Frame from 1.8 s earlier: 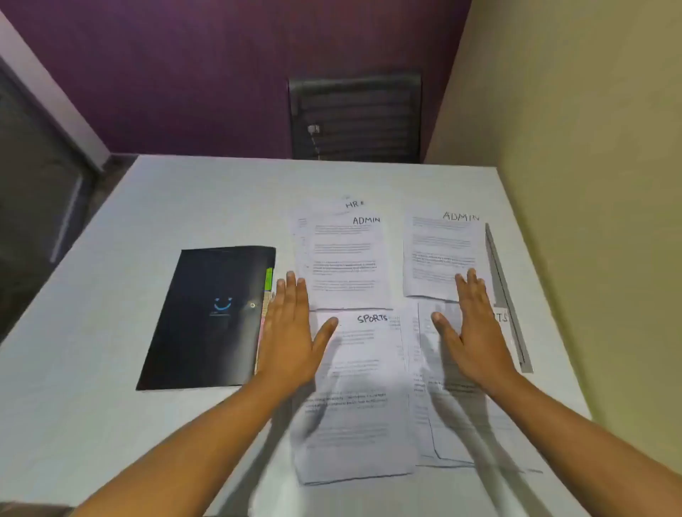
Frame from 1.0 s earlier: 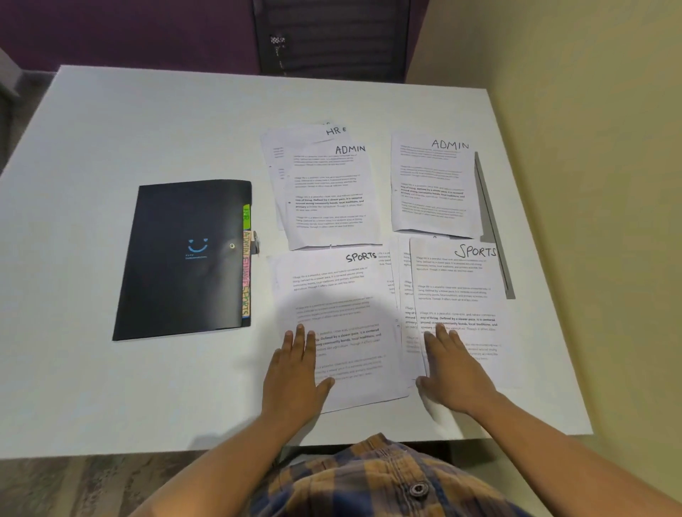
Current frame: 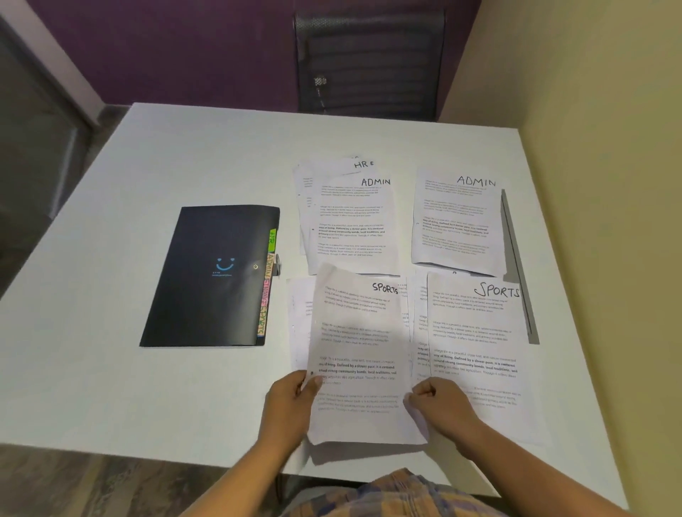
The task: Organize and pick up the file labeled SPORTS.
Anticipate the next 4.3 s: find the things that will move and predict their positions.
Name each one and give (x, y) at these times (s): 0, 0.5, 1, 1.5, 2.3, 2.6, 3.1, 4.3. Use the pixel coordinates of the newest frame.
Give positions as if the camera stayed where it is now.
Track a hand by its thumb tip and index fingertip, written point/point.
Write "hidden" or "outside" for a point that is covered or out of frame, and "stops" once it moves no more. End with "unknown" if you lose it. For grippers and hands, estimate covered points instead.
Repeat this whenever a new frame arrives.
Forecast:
sheet with small bold SPORTS label: (362, 354) (376, 306) (401, 293) (386, 293) (372, 282) (410, 292) (419, 293) (422, 303)
sheet with large SPORTS label: (482, 350) (482, 350) (483, 353) (503, 352) (482, 313) (450, 309) (425, 328) (428, 307)
left hand: (317, 376)/(325, 388) (330, 335)/(338, 338) (359, 316)/(361, 310) (349, 316)/(351, 311) (357, 310)/(363, 305) (370, 315)/(381, 312) (375, 321)/(379, 305) (381, 310)/(384, 300)
right hand: (409, 398)/(416, 405) (485, 377)/(484, 391) (514, 396)/(539, 393) (551, 400)/(554, 415) (545, 368)/(538, 365) (497, 332)/(482, 325) (467, 363)/(461, 338) (439, 307)/(458, 323)

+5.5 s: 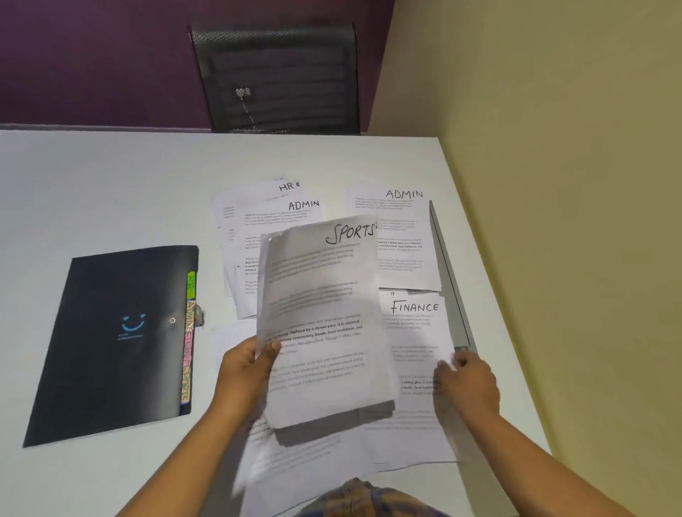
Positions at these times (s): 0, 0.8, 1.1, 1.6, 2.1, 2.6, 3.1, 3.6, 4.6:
sheet with small bold SPORTS label: (323, 320) (298, 354) (312, 364) (381, 400) (405, 392) (400, 403) (399, 404) (391, 402) (357, 352)
sheet with large SPORTS label: (327, 322) (304, 358) (317, 370) (379, 406) (399, 398) (397, 408) (397, 409) (388, 407) (356, 366)
FINANCE sheet: (407, 375) (430, 394) (428, 398) (439, 413) stops
papers topped by FINANCE sheet: (296, 426) (296, 426) (296, 426) (296, 426) (290, 417) (282, 434) (295, 436) (300, 431) (313, 425)
left hand: (277, 344)/(288, 342) (261, 386)/(268, 380) (272, 393)/(279, 388) (303, 405)/(315, 424) (270, 433)/(230, 417) (239, 454)/(242, 437) (243, 438)/(231, 432) (264, 440)/(231, 431) (310, 359)/(308, 345)
right hand: (435, 358)/(443, 359) (472, 424)/(473, 417) (484, 413)/(507, 393) (423, 403)/(415, 398) (445, 402)/(439, 391) (440, 415)/(436, 406) (441, 416)/(438, 404) (434, 413)/(431, 402) (393, 366)/(417, 386)

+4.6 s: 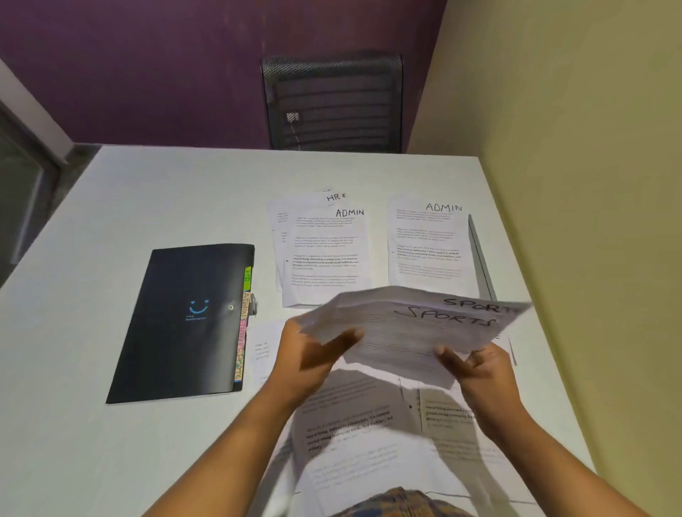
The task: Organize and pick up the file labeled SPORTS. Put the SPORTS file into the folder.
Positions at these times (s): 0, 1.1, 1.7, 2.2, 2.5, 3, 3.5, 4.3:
sheet with small bold SPORTS label: (403, 328) (406, 278) (403, 271) (359, 256) (343, 256) (342, 255) (343, 270) (356, 299)
sheet with large SPORTS label: (401, 340) (405, 282) (405, 275) (364, 259) (347, 260) (348, 263) (358, 288) (358, 318)
left hand: (361, 329)/(360, 317) (365, 289)/(366, 282) (362, 288)/(363, 289) (329, 280)/(334, 274) (317, 280)/(320, 277) (322, 281)/(323, 276) (333, 316)/(335, 299) (324, 322)/(328, 313)
right hand: (434, 346)/(457, 363) (426, 297)/(431, 288) (425, 289)/(425, 286) (454, 264)/(476, 277) (446, 268)/(465, 277) (457, 270)/(466, 273) (466, 280)/(465, 274) (466, 280)/(462, 270)

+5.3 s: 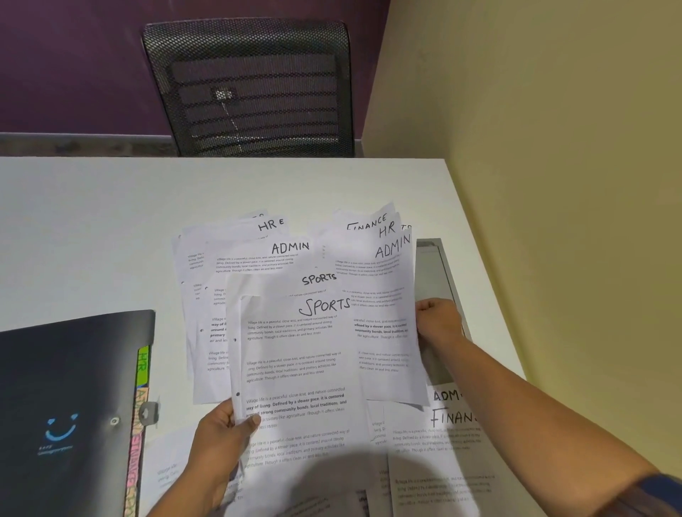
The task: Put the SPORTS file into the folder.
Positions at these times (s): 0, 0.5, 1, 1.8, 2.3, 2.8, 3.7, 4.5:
sheet with small bold SPORTS label: (298, 378) (300, 377) (289, 367) (310, 465) (338, 473) outside hidden hidden
sheet with large SPORTS label: (306, 403) (306, 405) (298, 392) (323, 487) (345, 514) outside hidden hidden
SPORTS sheet with blue stamp: hidden (410, 296) (496, 203) (372, 492) outside outside (370, 421) (371, 342)
papers topped by large ADMIN label: (373, 311) (385, 292) stops
left hand: (258, 424)/(261, 405) (259, 423)/(262, 403) (250, 430)/(255, 412) outside/(276, 497) outside outside outside/(292, 493) (244, 407)/(243, 412)
right hand: (410, 311)/(411, 319) (420, 320)/(422, 319) (561, 250)/(549, 247) outside/(404, 503) outside/(398, 496) outside/(397, 500) (418, 428)/(410, 416) (398, 359)/(398, 359)

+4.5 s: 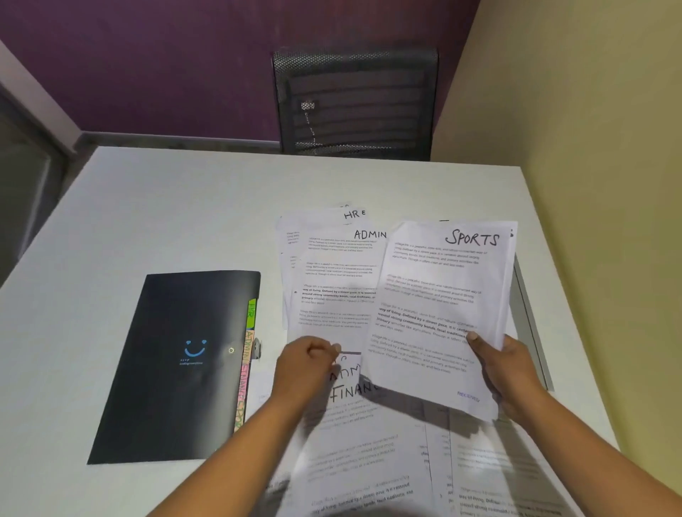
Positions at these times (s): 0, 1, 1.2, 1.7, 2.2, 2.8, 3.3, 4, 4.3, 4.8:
sheet with small bold SPORTS label: hidden hidden hidden hidden hidden hidden hidden hidden (422, 342) (446, 354)
SPORTS sheet with blue stamp: (442, 314) (435, 300) (434, 300) (434, 299) (434, 298) (434, 299) (433, 299) (436, 294) (412, 354) hidden
SPORTS sheet with creased corner: hidden hidden hidden hidden hidden (315, 229) (317, 230) (346, 277) (378, 406) (392, 454)
papers topped by small ADMIN label: (336, 285) (345, 284) (345, 286) (349, 285) (356, 282) (354, 286) (346, 288) stops
left hand: (336, 347)/(335, 351) (312, 284)/(314, 298) (314, 298)/(319, 297) (329, 287)/(299, 280) (322, 266)/(326, 273) (317, 269)/(311, 272) (307, 248)/(300, 261) (318, 254)/(315, 244) (338, 375)/(334, 358) (315, 401)/(325, 386)
right hand: (468, 331)/(466, 333) (457, 310)/(460, 315) (454, 309)/(459, 313) (455, 308)/(459, 312) (455, 307)/(459, 311) (456, 308)/(460, 310) (455, 308)/(459, 311) (449, 305)/(448, 307) (433, 377)/(432, 358) (445, 436)/(433, 417)

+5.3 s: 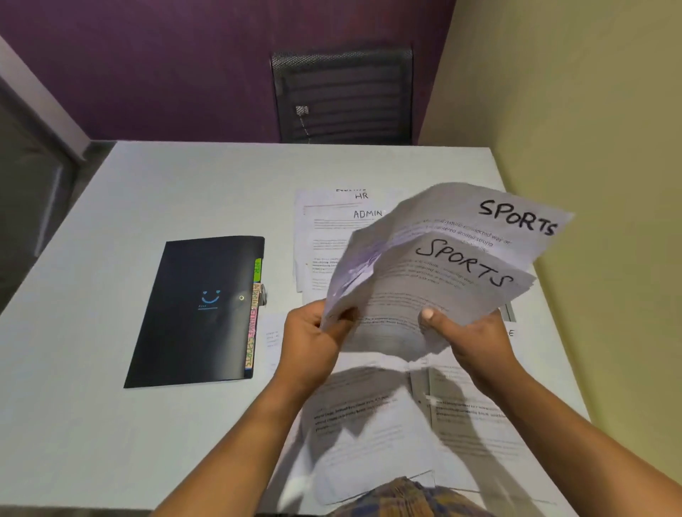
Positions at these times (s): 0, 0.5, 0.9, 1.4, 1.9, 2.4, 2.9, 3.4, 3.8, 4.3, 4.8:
SPORTS sheet with creased corner: (416, 293) (399, 332) (392, 331) (417, 296) (392, 332) (406, 315) (326, 324) (333, 348) (337, 342) (325, 331) (322, 327)
black smiley folder: (200, 308) (200, 308) (200, 308) (200, 308) (200, 308) (200, 308) (200, 308) (200, 308) (199, 309) (179, 296) (172, 298)
left hand: (358, 308)/(348, 325) (366, 325)/(363, 303) (360, 315)/(362, 319) (366, 312)/(367, 298) (353, 337)/(352, 337) (344, 340)/(350, 338) (265, 355)/(282, 358) (241, 350)/(220, 338) (240, 361)/(223, 323) (208, 329)/(179, 309) (189, 346)/(179, 291)
right hand: (423, 312)/(438, 288) (424, 338)/(436, 349) (424, 330)/(425, 313) (454, 295)/(446, 292) (411, 348)/(441, 361) (434, 310)/(433, 316) (367, 340)/(359, 338) (366, 369)/(361, 363) (371, 363)/(368, 359) (360, 349)/(355, 346) (358, 345)/(355, 340)

